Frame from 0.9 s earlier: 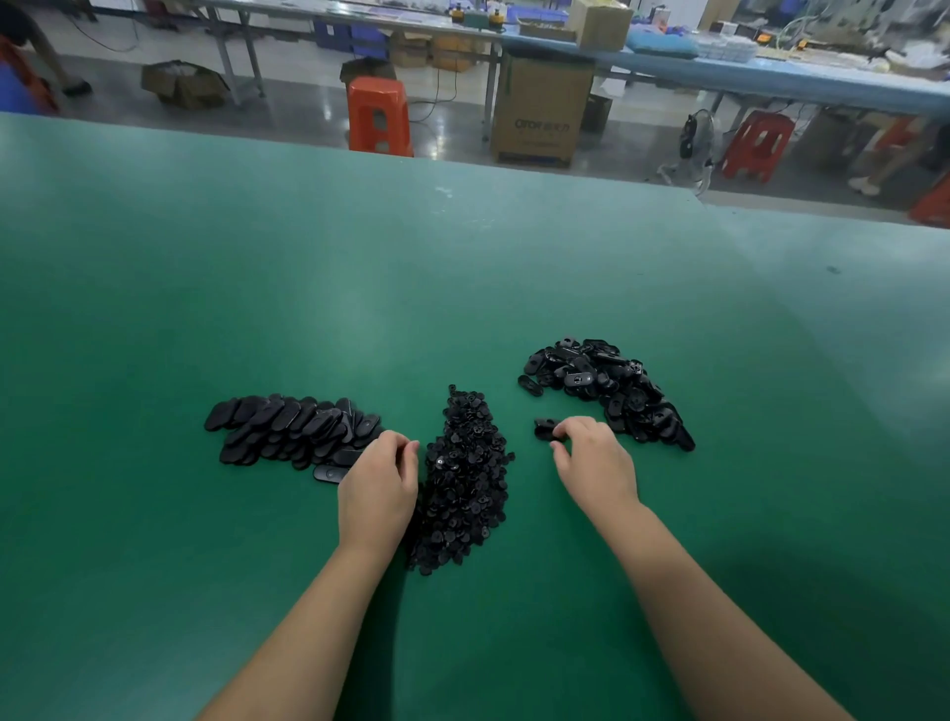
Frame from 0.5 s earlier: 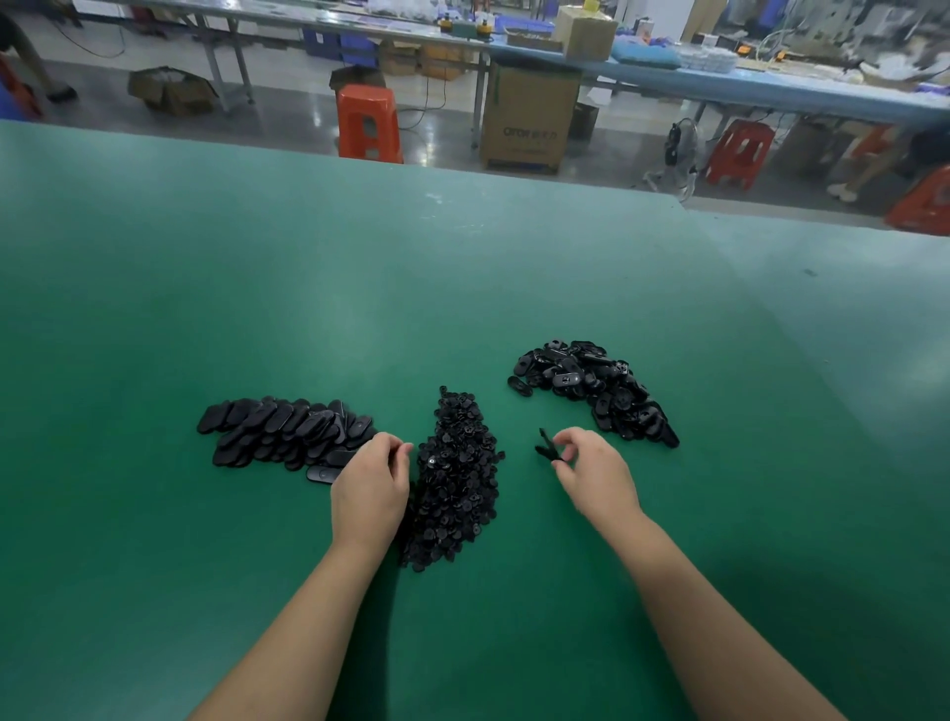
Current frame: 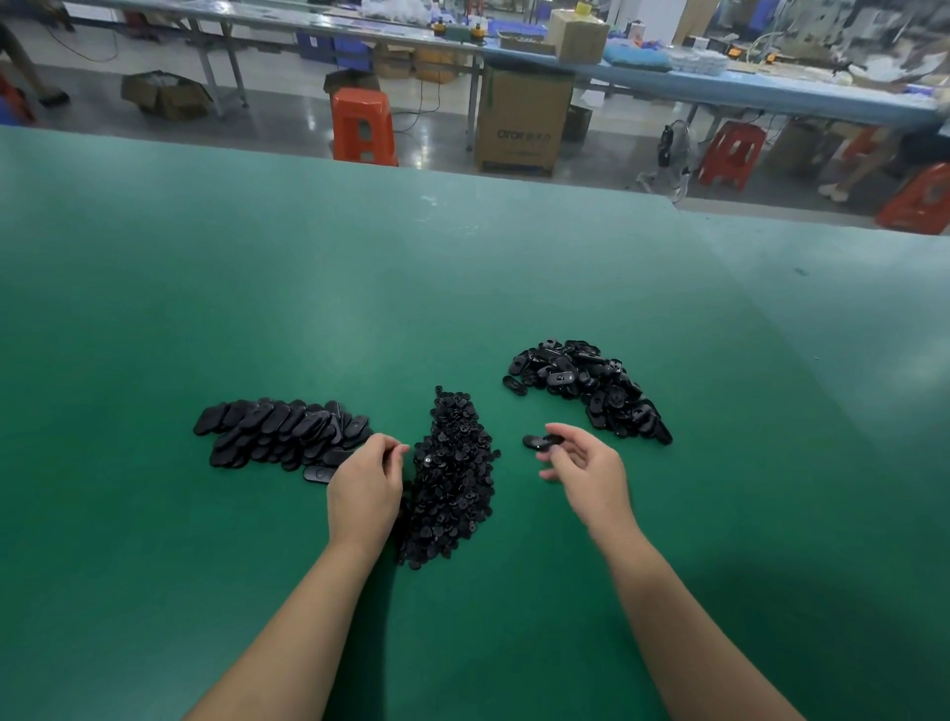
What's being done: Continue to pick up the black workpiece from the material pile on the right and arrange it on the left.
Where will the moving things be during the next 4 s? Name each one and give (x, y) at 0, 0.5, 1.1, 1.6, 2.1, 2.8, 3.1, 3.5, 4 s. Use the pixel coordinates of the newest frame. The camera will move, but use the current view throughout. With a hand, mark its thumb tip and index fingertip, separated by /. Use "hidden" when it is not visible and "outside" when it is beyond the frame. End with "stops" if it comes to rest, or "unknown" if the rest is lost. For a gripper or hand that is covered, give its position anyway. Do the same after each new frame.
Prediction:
black oval plastic workpiece: (537, 443) (523, 458) (523, 461) (524, 458) (531, 458) (530, 457) (530, 458) (530, 456) (519, 459)
left hand: (400, 447)/(401, 457) (397, 452)/(406, 442) (422, 433)/(426, 421) (467, 444)/(480, 443) (514, 447)/(525, 448) (516, 457)/(524, 459) (519, 456)/(521, 455) (523, 459)/(522, 460) (513, 463)/(519, 465)
right hand: (556, 450)/(546, 431) (537, 464)/(530, 447) (527, 470)/(536, 445) (523, 463)/(526, 458) (530, 463)/(526, 453) (538, 463)/(527, 453) (538, 465)/(526, 461) (535, 459)/(522, 453) (525, 465)/(515, 460)

